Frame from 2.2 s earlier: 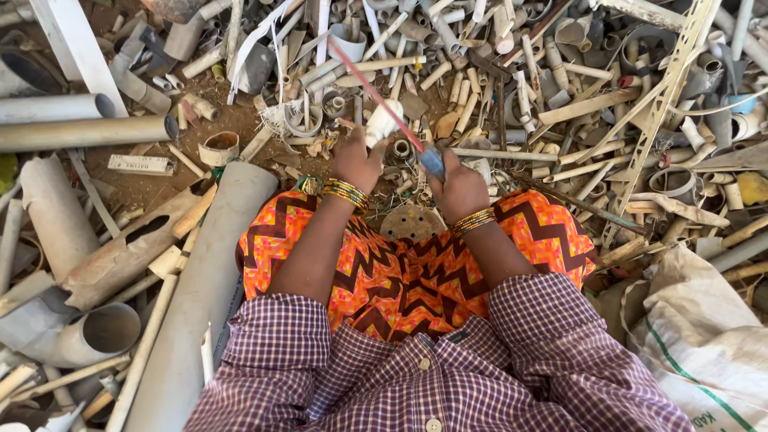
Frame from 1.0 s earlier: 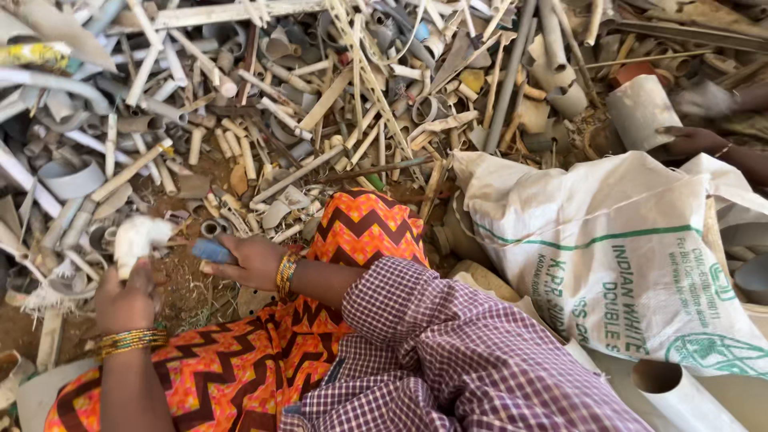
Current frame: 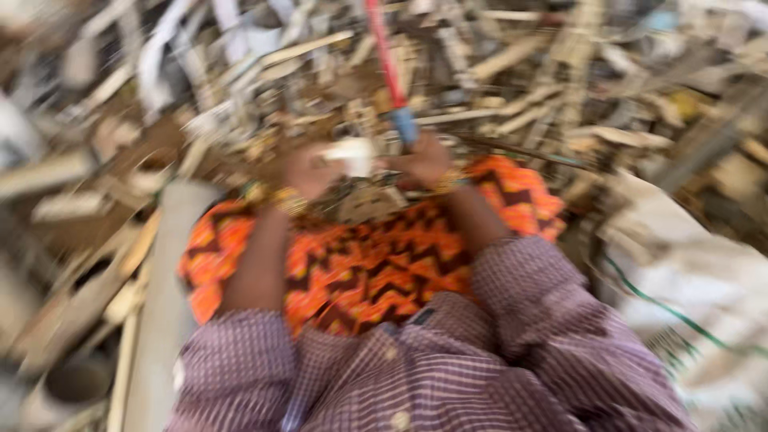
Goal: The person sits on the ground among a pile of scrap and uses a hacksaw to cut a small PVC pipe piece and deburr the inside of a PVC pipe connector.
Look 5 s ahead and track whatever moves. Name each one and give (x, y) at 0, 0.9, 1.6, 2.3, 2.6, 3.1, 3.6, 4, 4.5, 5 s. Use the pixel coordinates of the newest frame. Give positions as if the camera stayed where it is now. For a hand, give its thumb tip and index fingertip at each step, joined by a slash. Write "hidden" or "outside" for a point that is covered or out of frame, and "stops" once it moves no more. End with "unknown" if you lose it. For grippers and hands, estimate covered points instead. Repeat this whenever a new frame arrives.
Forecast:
white PVC elbow connector: (349, 156) (363, 123) (344, 120) (335, 119) (332, 125) (340, 115) (343, 124) (350, 124) (378, 161) (350, 117)
red saw blade with blue handle: (390, 72) (369, 65) (382, 80) (363, 107) (380, 68) (374, 77) (384, 71) (356, 95) (384, 75) (423, 47)
left hand: (344, 166)/(335, 154) (375, 154)/(360, 136) (359, 144)/(346, 133) (354, 137)/(324, 121) (348, 142)/(324, 126) (327, 118)/(343, 139) (329, 121)/(349, 132) (339, 122)/(356, 139) (362, 143)/(369, 173) (362, 141)/(342, 129)
right hand: (386, 166)/(413, 164) (384, 144)/(391, 155) (406, 141)/(423, 117) (390, 154)/(409, 134) (398, 153)/(416, 126) (393, 162)/(406, 134) (393, 152)/(413, 131) (385, 161)/(403, 152) (379, 162)/(397, 172) (405, 139)/(411, 139)

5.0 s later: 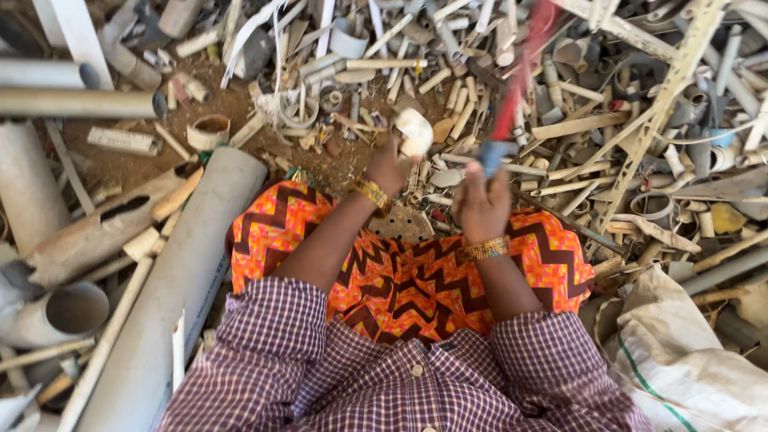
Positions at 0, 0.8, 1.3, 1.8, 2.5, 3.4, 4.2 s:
white PVC elbow connector: (413, 132) (392, 107) (385, 109) (387, 112) (393, 110) (394, 135) (395, 137)
red saw blade with blue handle: (514, 90) (503, 96) (439, 127) (482, 96) (467, 98) (427, 124) (397, 127)
left hand: (417, 157)/(400, 141) (397, 134)/(379, 116) (392, 132)/(375, 116) (393, 134)/(375, 115) (395, 134)/(378, 114) (379, 121)/(377, 126) (365, 117)/(374, 123)
right hand: (471, 166)/(473, 168) (445, 181)/(458, 171) (437, 186)/(462, 174) (452, 178)/(466, 168) (452, 182)/(471, 168) (449, 175)/(462, 156) (441, 193)/(444, 173)

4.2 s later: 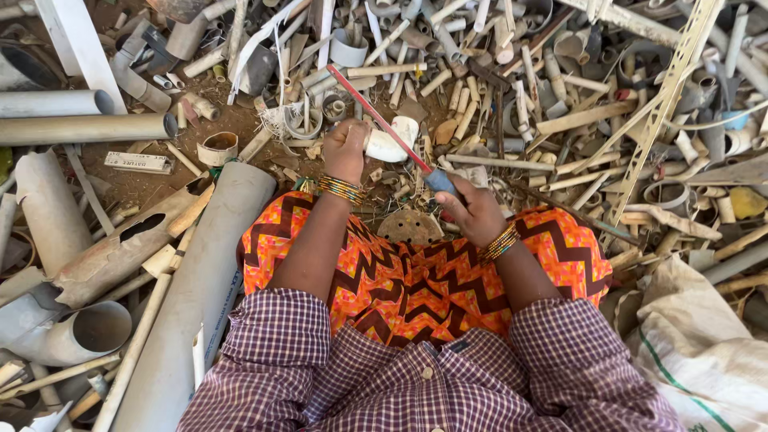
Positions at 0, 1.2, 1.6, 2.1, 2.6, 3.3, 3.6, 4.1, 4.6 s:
white PVC elbow connector: (392, 142) (395, 155) (397, 156) (394, 134) (386, 132) (438, 152) (433, 161) (418, 151) (404, 145)
red saw blade with blue handle: (392, 132) (402, 126) (407, 121) (425, 124) (465, 98) (505, 101) (501, 98) (455, 102) (426, 117)
left hand: (362, 124)/(371, 129) (373, 133)/(378, 141) (374, 134)/(381, 142) (364, 127)/(376, 135) (362, 124)/(378, 140) (438, 167)/(443, 158) (434, 174)/(430, 178) (418, 159)/(400, 153) (406, 150)/(391, 147)
right hand: (440, 194)/(442, 174) (443, 190)/(447, 172) (442, 189)/(450, 169) (448, 181)/(455, 167) (445, 183)/(455, 176) (439, 184)/(456, 174) (445, 184)/(459, 169) (451, 174)/(470, 172) (444, 182)/(462, 160)

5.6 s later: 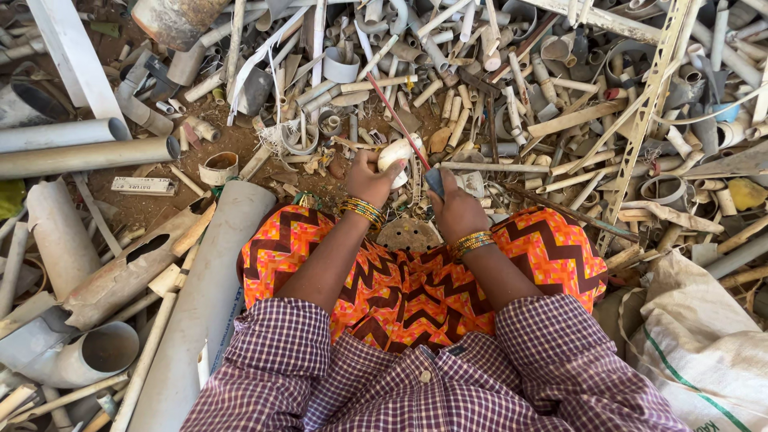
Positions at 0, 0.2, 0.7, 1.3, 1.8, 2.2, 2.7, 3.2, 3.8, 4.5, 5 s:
white PVC elbow connector: (397, 155) (394, 158) (394, 162) (397, 159) (400, 151) (399, 148) (400, 149) (399, 151) (393, 146) (391, 143) (375, 146)
red saw blade with blue handle: (406, 136) (404, 142) (412, 148) (405, 146) (423, 131) (419, 130) (418, 132) (423, 130) (453, 111) (422, 138) (436, 120)
left hand: (403, 162)/(381, 161) (401, 163)/(377, 163) (389, 158)/(383, 165) (384, 153)/(395, 158) (403, 161)/(384, 150) (405, 164)/(381, 150) (402, 167)/(384, 145) (397, 167)/(380, 146) (393, 163)/(377, 141) (395, 160)/(377, 141) (374, 146)/(361, 152)
right hand: (429, 192)/(446, 167) (427, 198)/(441, 172) (427, 197)/(444, 171) (423, 198)/(439, 171) (435, 191)/(453, 168) (430, 193)/(448, 168) (434, 193)/(450, 169) (433, 194)/(452, 168) (442, 182)/(462, 161) (435, 192)/(455, 177) (437, 188)/(455, 166)

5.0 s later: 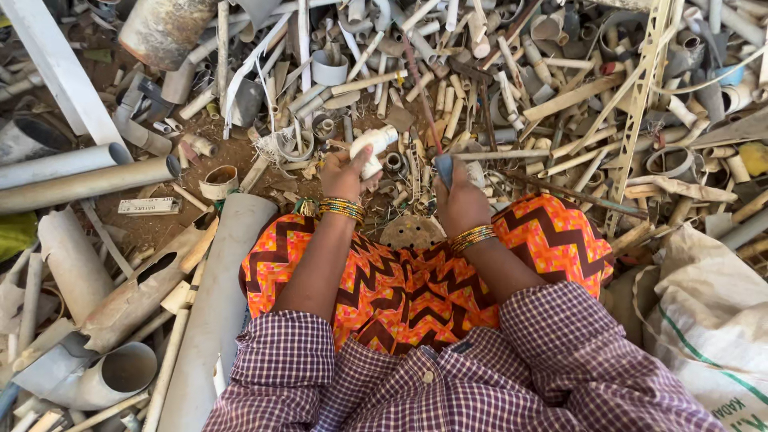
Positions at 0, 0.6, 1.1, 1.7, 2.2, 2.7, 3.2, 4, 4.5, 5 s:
white PVC elbow connector: (371, 148) (376, 145) (380, 143) (369, 149) (366, 149) (367, 146) (376, 153) (384, 144) (374, 145) (385, 141)
red saw blade with blue handle: (430, 116) (417, 130) (415, 148) (421, 124) (400, 157) (422, 117) (395, 143) (430, 126) (432, 101) (405, 142)
left hand: (369, 148)/(357, 154) (376, 152)/(360, 150) (375, 155)/(362, 152) (354, 150)/(363, 148) (353, 147)/(361, 144) (354, 146)/(362, 143) (370, 155)/(363, 154) (386, 161)/(368, 147) (390, 164)/(346, 127) (393, 157)/(373, 142)
right hand: (436, 185)/(452, 161) (429, 197)/(446, 174) (431, 198)/(448, 179) (427, 193)/(444, 167) (425, 202)/(436, 177) (437, 188)/(454, 167) (427, 198)/(442, 178) (434, 186)/(452, 169) (434, 183)/(454, 167) (428, 190)/(445, 171)

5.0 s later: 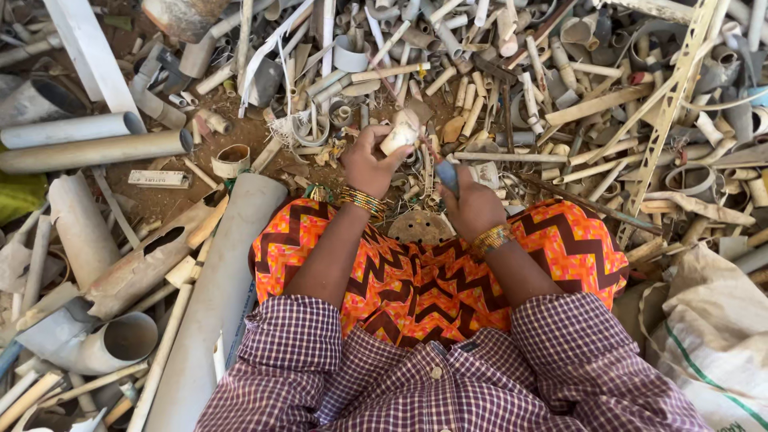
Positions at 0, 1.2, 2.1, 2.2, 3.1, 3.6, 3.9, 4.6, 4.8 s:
white PVC elbow connector: (402, 132) (418, 140) (405, 137) (402, 143) (457, 167) hidden hidden hidden hidden
red saw blade with blue handle: (422, 134) (450, 134) (441, 116) (417, 136) (473, 88) outside outside hidden hidden
left hand: (410, 149)/(389, 132) (416, 133)/(405, 128) (398, 137)/(393, 132) (397, 138)/(389, 133) (409, 173)/(410, 160) (412, 171)/(413, 165) (420, 178)/(422, 173) (408, 221)/(400, 204) (402, 232)/(394, 214)
right hand: (443, 185)/(461, 167) (454, 195)/(472, 180) (444, 189)/(463, 173) (441, 194)/(458, 181) (461, 184)/(489, 163) outside outside (683, 247)/(666, 255) (713, 254)/(676, 265)

